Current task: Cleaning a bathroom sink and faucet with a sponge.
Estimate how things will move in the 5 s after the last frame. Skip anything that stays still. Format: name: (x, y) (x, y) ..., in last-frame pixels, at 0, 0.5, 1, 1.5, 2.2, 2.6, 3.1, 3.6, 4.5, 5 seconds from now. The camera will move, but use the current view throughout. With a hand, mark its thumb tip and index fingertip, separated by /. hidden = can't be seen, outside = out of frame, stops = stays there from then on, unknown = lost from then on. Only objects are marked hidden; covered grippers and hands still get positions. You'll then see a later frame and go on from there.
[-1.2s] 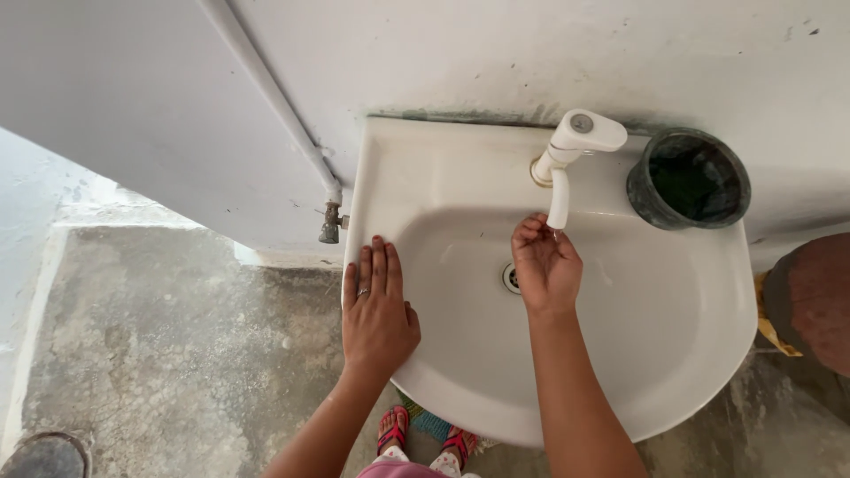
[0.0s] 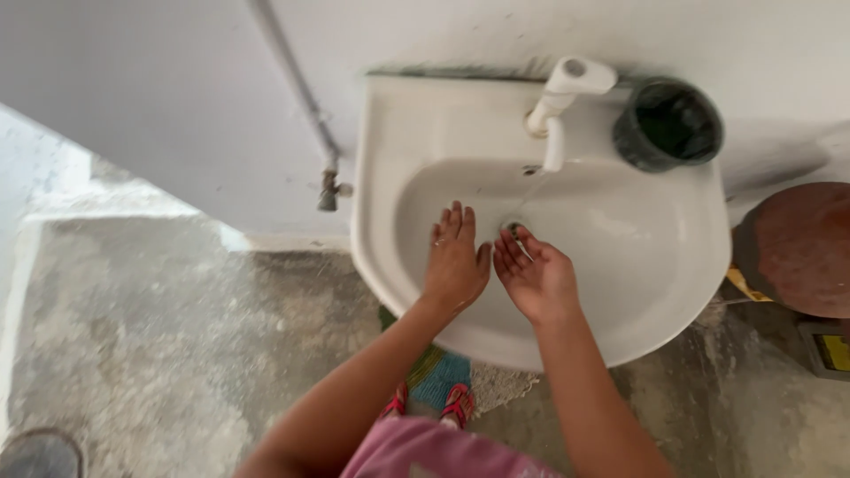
left hand: (483, 248)/(463, 209) (514, 187)/(536, 191) (518, 175)/(533, 184) (521, 172)/(535, 179) (458, 220)/(459, 227) (475, 303)/(445, 315) (487, 308)/(463, 260) (504, 291)/(481, 258) (498, 181)/(525, 168) (508, 164)/(536, 163)
right hand: (530, 242)/(518, 230) (564, 197)/(541, 186) (558, 186)/(542, 176) (555, 179)/(542, 170) (494, 215)/(492, 219) (494, 283)/(483, 291) (531, 289)/(565, 264) (543, 283)/(535, 274) (566, 178)/(544, 172) (569, 170)/(549, 165)

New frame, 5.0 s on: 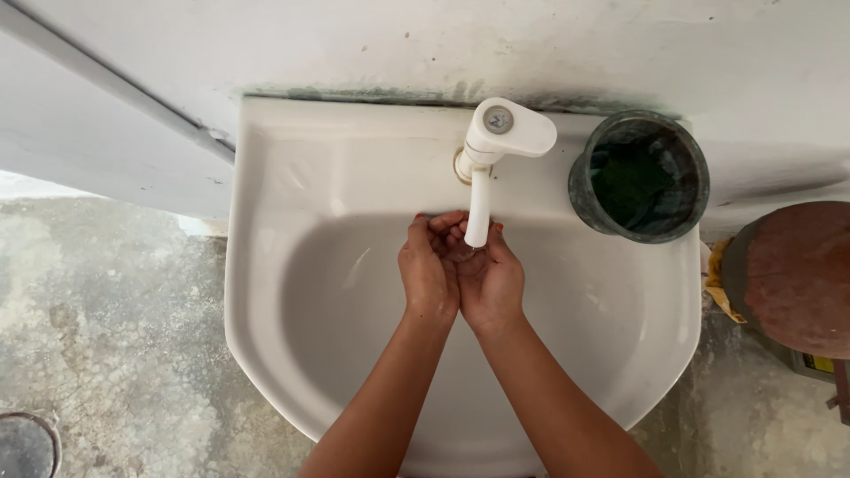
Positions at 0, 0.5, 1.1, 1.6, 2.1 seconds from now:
left hand: (419, 219)/(454, 219) (422, 233)/(464, 224) (373, 343)/(419, 334) (353, 385)/(366, 361) (379, 409)/(345, 356)
right hand: (498, 224)/(471, 221) (502, 232)/(475, 229) (460, 332)/(440, 345) (425, 374)/(408, 390) (425, 417)/(467, 363)

